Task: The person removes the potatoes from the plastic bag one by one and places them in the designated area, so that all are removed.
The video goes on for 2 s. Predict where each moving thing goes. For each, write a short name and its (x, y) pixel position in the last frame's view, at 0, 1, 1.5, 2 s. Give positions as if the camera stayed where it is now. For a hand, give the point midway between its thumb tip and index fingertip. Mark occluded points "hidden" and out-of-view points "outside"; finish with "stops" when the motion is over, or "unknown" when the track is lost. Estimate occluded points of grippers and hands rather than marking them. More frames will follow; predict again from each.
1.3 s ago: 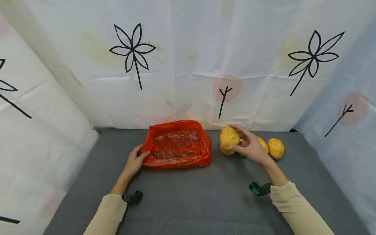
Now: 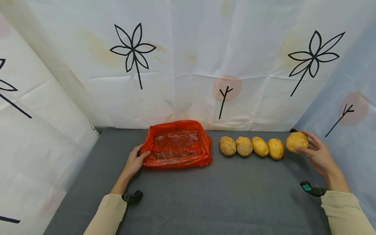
yellow potato: (297, 142) (294, 151) stops
right hand: (298, 138) (296, 144) (292, 144) (292, 143)

